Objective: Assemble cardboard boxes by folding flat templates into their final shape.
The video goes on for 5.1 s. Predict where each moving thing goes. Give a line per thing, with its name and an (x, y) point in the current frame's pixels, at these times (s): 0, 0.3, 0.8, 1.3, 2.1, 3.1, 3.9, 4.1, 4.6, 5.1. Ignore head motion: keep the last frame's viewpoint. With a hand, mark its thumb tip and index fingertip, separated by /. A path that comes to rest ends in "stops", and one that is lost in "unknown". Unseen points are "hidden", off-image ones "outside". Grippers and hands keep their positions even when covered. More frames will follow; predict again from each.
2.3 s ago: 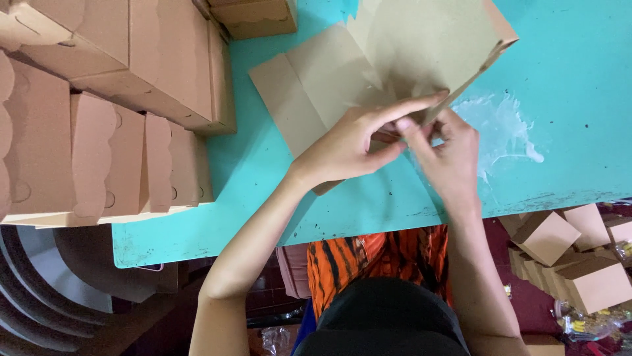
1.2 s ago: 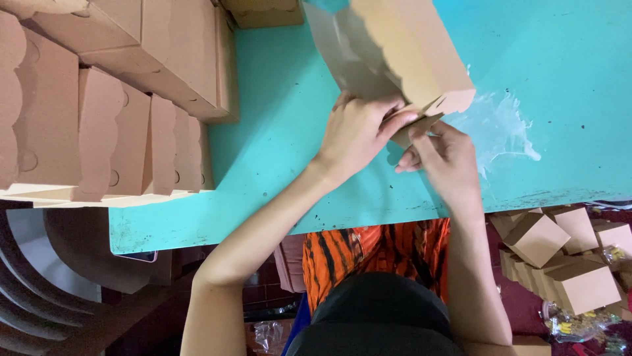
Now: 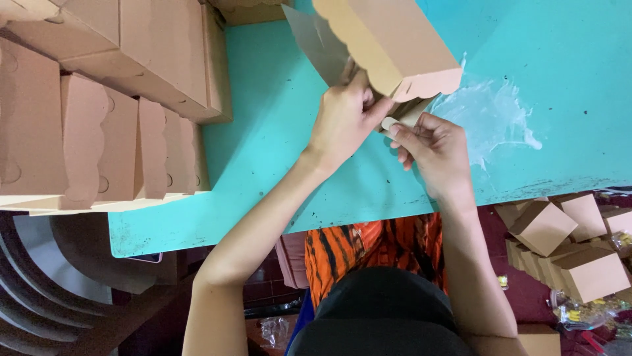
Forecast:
brown cardboard box with scalloped lid: (383, 57) (385, 57) (380, 60) (375, 61) (370, 57) (414, 63) (390, 77) (367, 78) (390, 70) (388, 69)
left hand: (390, 94)/(368, 98) (386, 111)/(370, 119) (373, 124)/(372, 127) (376, 121)/(375, 131) (392, 136)/(398, 135) (316, 55)/(348, 39) (308, 106)/(328, 121) (336, 120)/(344, 147) (384, 127)/(385, 130) (406, 115)/(409, 105)
right hand: (392, 128)/(399, 140) (392, 126)/(398, 137) (395, 124)/(398, 132) (396, 123)/(397, 128) (402, 118)/(394, 141) (522, 47)/(516, 64) (402, 108)/(404, 71) (423, 161)/(404, 115) (502, 130)/(535, 63) (460, 126)/(472, 93)

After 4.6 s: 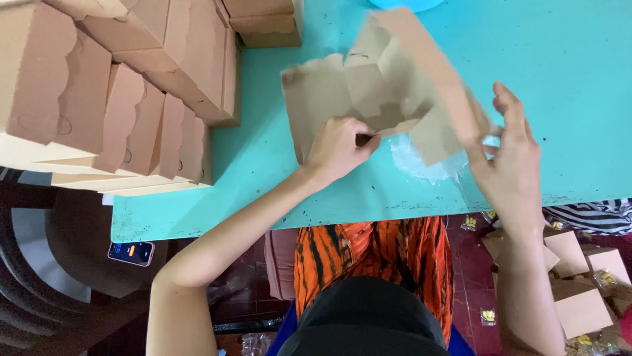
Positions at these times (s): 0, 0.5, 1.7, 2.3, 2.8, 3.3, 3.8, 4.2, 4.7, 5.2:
brown cardboard box with scalloped lid: (385, 89) (384, 90) (355, 88) stops
left hand: (379, 137)/(380, 140) (398, 128)/(401, 120) (380, 123)/(377, 120) (393, 119)/(389, 118) (390, 122)/(385, 125) (390, 118)/(376, 131) (390, 124)/(384, 116) (390, 122)/(386, 115) (390, 121)/(387, 121) (393, 122)/(383, 131)
right hand: (475, 141)/(498, 87) (444, 141)/(452, 113) (408, 116)/(411, 117) (411, 115)/(412, 120) (412, 118)/(408, 124) (411, 121)/(405, 125) (414, 120)/(410, 127) (414, 122)/(409, 127) (417, 120)/(411, 127) (409, 122)/(404, 127)

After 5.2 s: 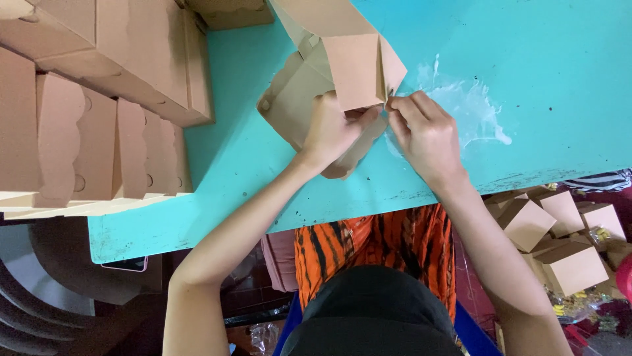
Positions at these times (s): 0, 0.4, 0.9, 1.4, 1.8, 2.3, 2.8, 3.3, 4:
left hand: (379, 105)/(368, 117) (386, 107)/(382, 117) (377, 96)/(375, 98) (346, 91)/(342, 120) (355, 86)/(353, 88) (366, 92)/(355, 96) (374, 97)/(368, 102) (375, 98)/(368, 103) (374, 101)/(373, 105)
right hand: (396, 104)/(391, 110) (386, 107)/(391, 115) (383, 117)/(378, 108) (368, 113)/(405, 42) (389, 96)/(391, 71) (389, 90)/(389, 90) (395, 88)/(395, 94) (389, 91)/(395, 100) (396, 89)/(395, 102)

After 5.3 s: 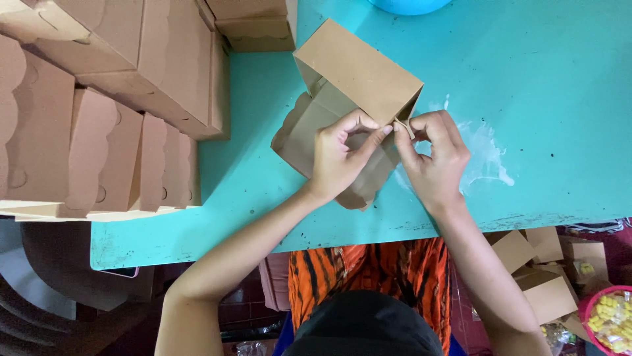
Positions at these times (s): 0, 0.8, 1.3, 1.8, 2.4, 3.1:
brown cardboard box with scalloped lid: (348, 107) (345, 101) (344, 104) (341, 105) (347, 103) (389, 74)
left hand: (388, 128)/(381, 134) (379, 123)/(375, 131) (385, 129)/(386, 137) (381, 131)/(380, 138) (398, 141)/(387, 128) (373, 127)/(380, 146)
right hand: (402, 118)/(412, 136) (391, 135)/(410, 138) (401, 133)/(406, 149) (398, 133)/(404, 147) (412, 139)/(392, 145) (434, 115)/(440, 87)

